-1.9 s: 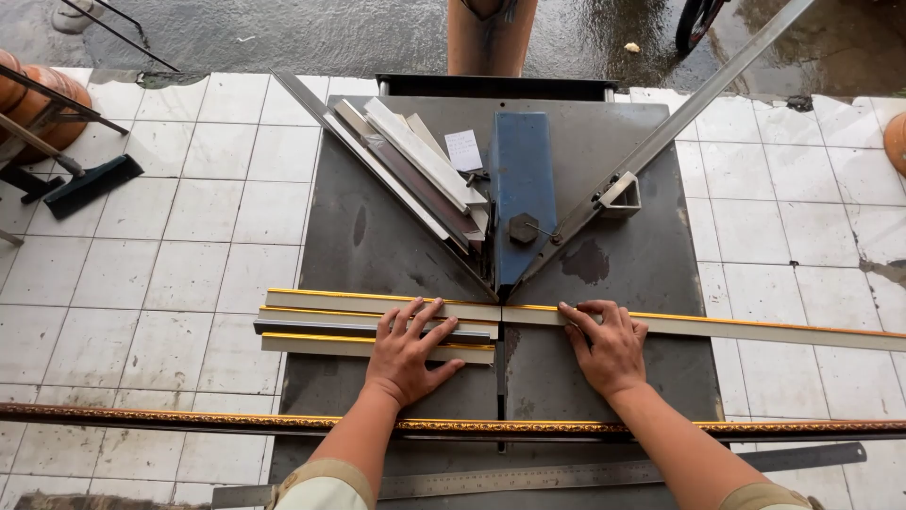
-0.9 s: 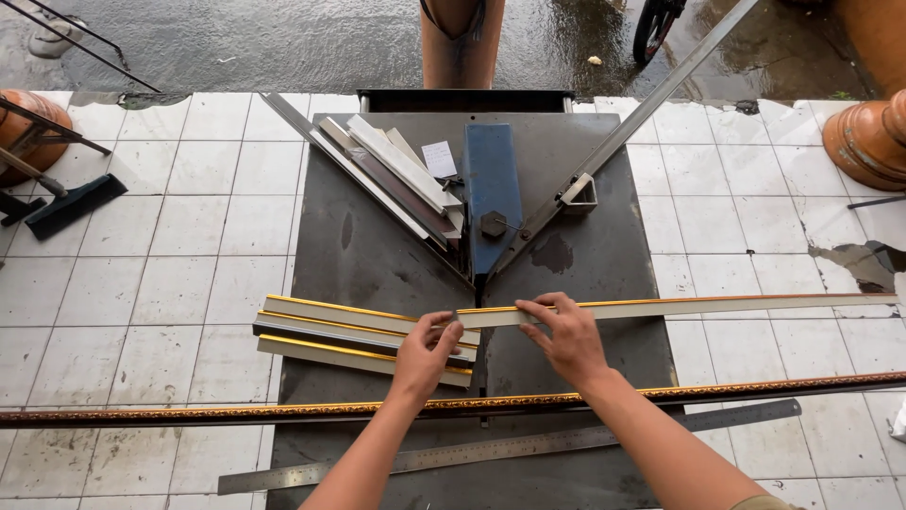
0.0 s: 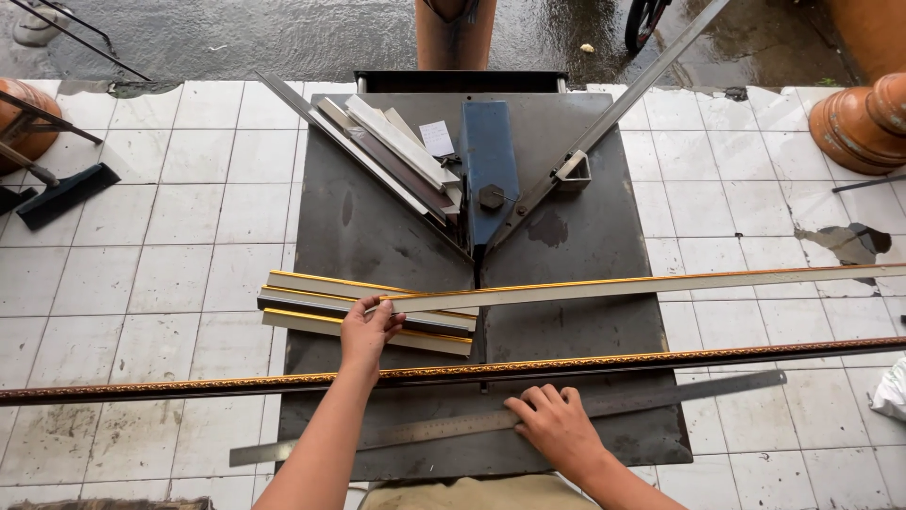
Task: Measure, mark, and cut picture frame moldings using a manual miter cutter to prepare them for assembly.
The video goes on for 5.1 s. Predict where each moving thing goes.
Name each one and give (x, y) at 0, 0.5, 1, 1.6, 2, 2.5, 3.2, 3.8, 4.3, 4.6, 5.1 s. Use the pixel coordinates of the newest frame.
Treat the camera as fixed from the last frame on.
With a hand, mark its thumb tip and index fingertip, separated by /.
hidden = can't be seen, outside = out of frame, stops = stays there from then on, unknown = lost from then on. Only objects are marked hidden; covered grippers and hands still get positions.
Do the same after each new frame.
long white molding with gold edge: (644, 286) (644, 289) (626, 286) (601, 286) (597, 284) (598, 283) (599, 280) (595, 278) stops
steel ruler: (512, 419) (546, 409) (611, 331) (589, 290) (584, 289) (585, 288) (586, 288) (582, 286) (580, 287) (577, 286) (572, 287)
left hand: (387, 302)/(384, 299) (376, 322)/(387, 311) (346, 312)/(357, 294) (339, 308)/(340, 293) (343, 302)/(344, 294) (344, 307)/(340, 301) (346, 309)/(340, 302) (341, 304)/(335, 297) stops
right hand: (522, 425)/(511, 404) (555, 416)/(547, 402) (628, 333)/(640, 328) (598, 294)/(611, 295) (589, 294)/(602, 292) (608, 295)/(600, 277) (505, 314)/(503, 302) (495, 309)/(490, 285) (490, 306)/(486, 287) (489, 305)/(482, 288) (480, 307)/(475, 295)

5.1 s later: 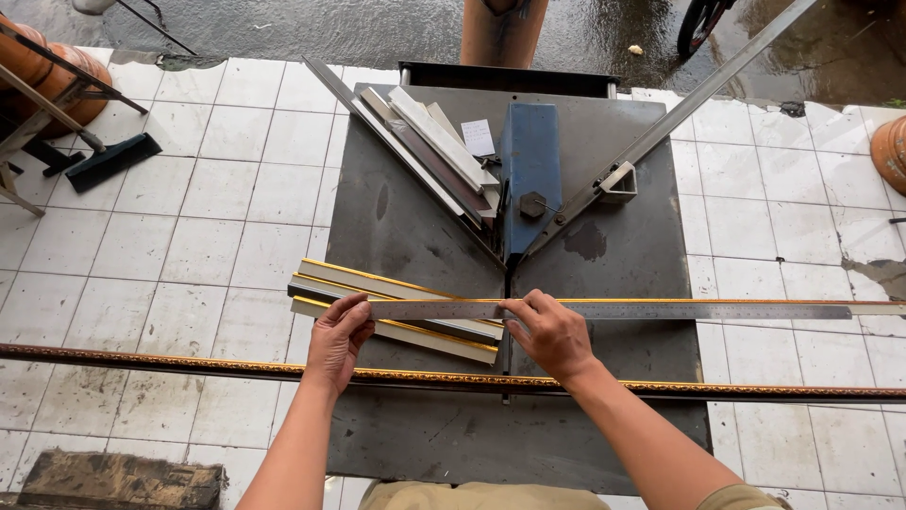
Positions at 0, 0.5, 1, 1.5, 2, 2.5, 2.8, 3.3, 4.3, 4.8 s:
left hand: (367, 307)/(363, 295) (367, 311)/(363, 300) (370, 311)/(366, 303) (361, 314)/(364, 299) (364, 317)/(362, 302) (365, 318)/(364, 303) (359, 319)/(362, 302) (366, 307)/(366, 309) (484, 288)/(478, 303) (501, 302)/(488, 307)
right hand: (511, 320)/(508, 307) (514, 323)/(514, 304) (519, 320)/(518, 305) (520, 320)/(517, 305) (530, 323)/(523, 307) (539, 323)/(534, 309) (532, 321)/(525, 307) (531, 323)/(526, 311) (539, 316)/(536, 306) (539, 318)/(537, 307)

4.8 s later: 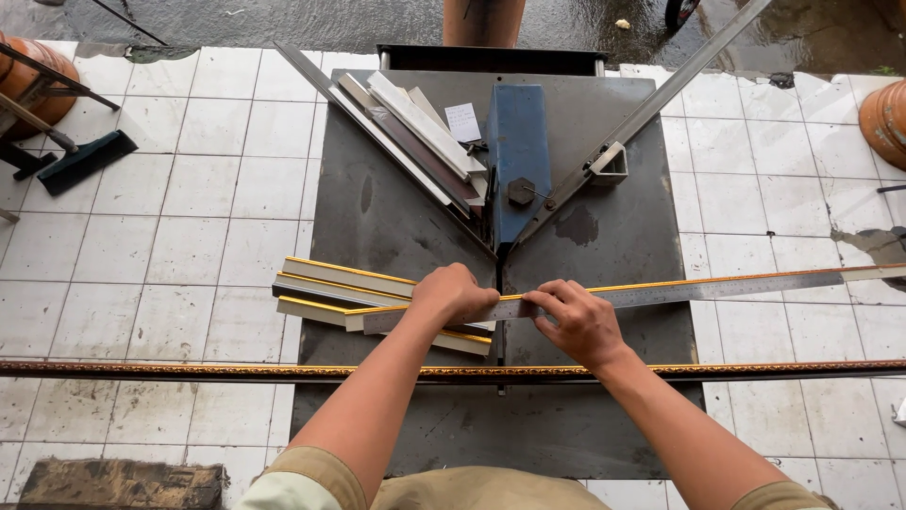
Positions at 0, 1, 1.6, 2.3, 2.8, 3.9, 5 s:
long white molding with gold edge: (627, 290) (635, 300) (636, 301) (621, 292) (614, 285) (611, 275) (606, 271)
steel ruler: (609, 299) (620, 312) (665, 357) (632, 436) (551, 433) (560, 424) (560, 424)
left hand: (493, 298)/(480, 304) (500, 311)/(478, 311) (481, 296)/(462, 305) (480, 276)/(461, 293) (476, 266)/(458, 281) (471, 264)/(453, 264) (496, 332)/(494, 310)
right hand: (533, 312)/(531, 301) (539, 331)/(516, 320) (512, 390)/(489, 369) (428, 440)/(409, 414) (405, 446)/(394, 429) (539, 281)/(537, 265) (537, 277)/(536, 262)

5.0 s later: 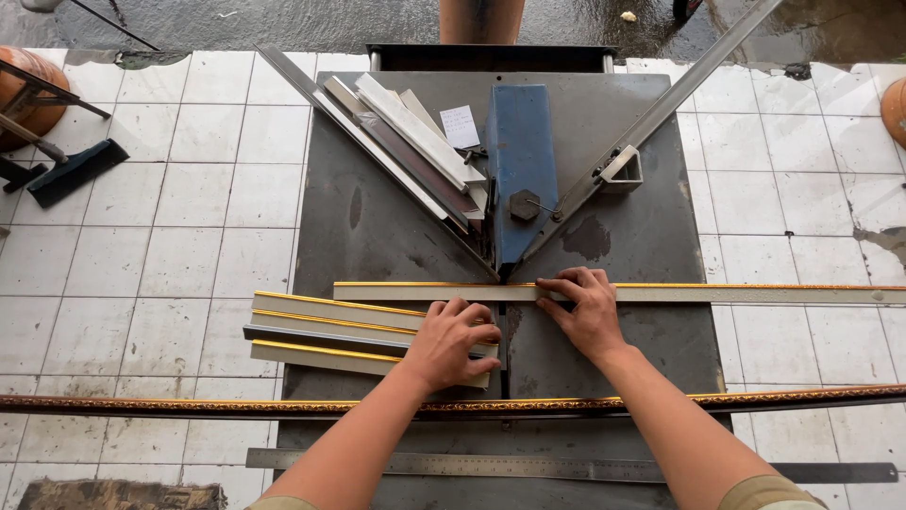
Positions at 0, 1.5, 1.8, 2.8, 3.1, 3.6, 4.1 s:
long white molding with gold edge: (620, 293) (610, 292) (616, 299) (693, 301) (682, 299) (647, 301) (617, 300)
left hand: (497, 364)/(494, 338) (455, 300)/(455, 290) (456, 303)/(456, 292) (459, 323)/(463, 310) (455, 323)/(455, 314) (458, 315)/(455, 308) (458, 312)/(454, 310)
right hand: (542, 299)/(540, 283) (539, 297)/(539, 284) (538, 303)/(539, 287) (527, 297)/(537, 284) (587, 299)/(594, 289) (579, 297)/(587, 289) (559, 305)/(558, 286)

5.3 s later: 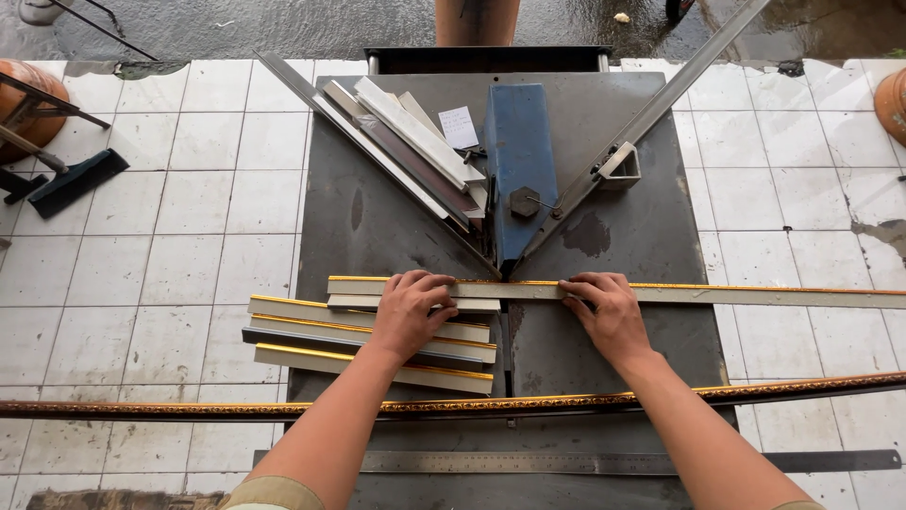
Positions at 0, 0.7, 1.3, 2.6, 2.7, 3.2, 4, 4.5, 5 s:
long white molding with gold edge: (616, 292) (633, 305) (715, 302) (618, 305) (618, 305) (607, 305) (598, 295) (577, 295) (563, 291)
medium white-gold molding piece: (368, 320) (368, 320) (368, 320) (372, 330) (373, 332) (376, 349) stops
medium white-gold molding piece: (369, 337) (369, 337) (369, 337) (373, 350) (375, 353) (376, 366) stops
black and grey molding piece: (360, 350) (360, 350) (360, 350) (363, 362) (365, 365) (368, 378) stops
medium white-gold molding piece: (372, 368) (372, 368) (372, 368) (372, 379) (372, 382) (373, 395) stops
short white-gold molding piece: (413, 302) (424, 339) (423, 327) (419, 330) (421, 332) (425, 342) (419, 330) stops
left hand: (454, 310)/(448, 309) (456, 318)/(449, 315) (454, 331)/(458, 306) (451, 340)/(452, 315) (452, 340)/(451, 317) (457, 346)/(454, 325) (458, 316)/(460, 309) (459, 311)/(456, 307) (452, 310)/(455, 299)
right hand: (567, 297)/(562, 284) (569, 307)/(567, 295) (564, 303)/(561, 289) (582, 312)/(578, 292) (582, 311)/(578, 291) (575, 311)/(568, 291) (572, 301)/(562, 284) (562, 303)/(555, 287) (567, 300)/(564, 285)

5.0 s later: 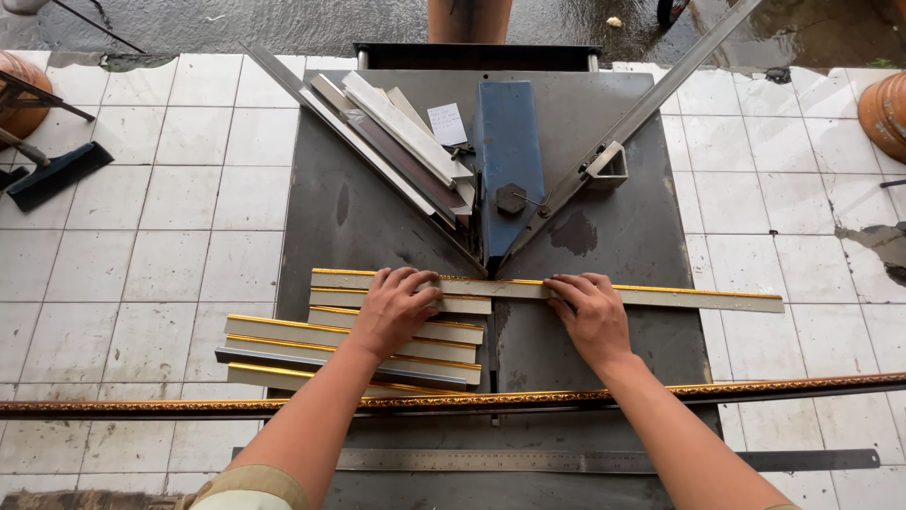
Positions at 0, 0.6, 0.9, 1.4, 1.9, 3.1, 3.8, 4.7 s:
long white molding with gold edge: (546, 289) (543, 287) (544, 284) (541, 261) (635, 285) (583, 316) (443, 288) (431, 272)
short white-gold molding piece: (401, 300) (399, 303) (399, 299) (398, 276) (396, 301) (370, 302) stops
short white-gold molding piece: hidden hidden hidden hidden (397, 281) (374, 276) (385, 275) (368, 276)
left hand: (435, 307)/(439, 296) (436, 308)/(437, 299) (438, 305)/(433, 303) (436, 281)/(430, 279) (435, 307)/(430, 300) (447, 316)/(459, 296) (388, 307)/(400, 275) (362, 277)/(374, 253)
right hand: (551, 298)/(548, 283) (551, 294)/(549, 279) (552, 292)/(553, 278) (548, 269)/(550, 258) (551, 293)/(552, 279) (501, 315)/(493, 304) (554, 304)/(555, 287) (560, 306)/(557, 285)

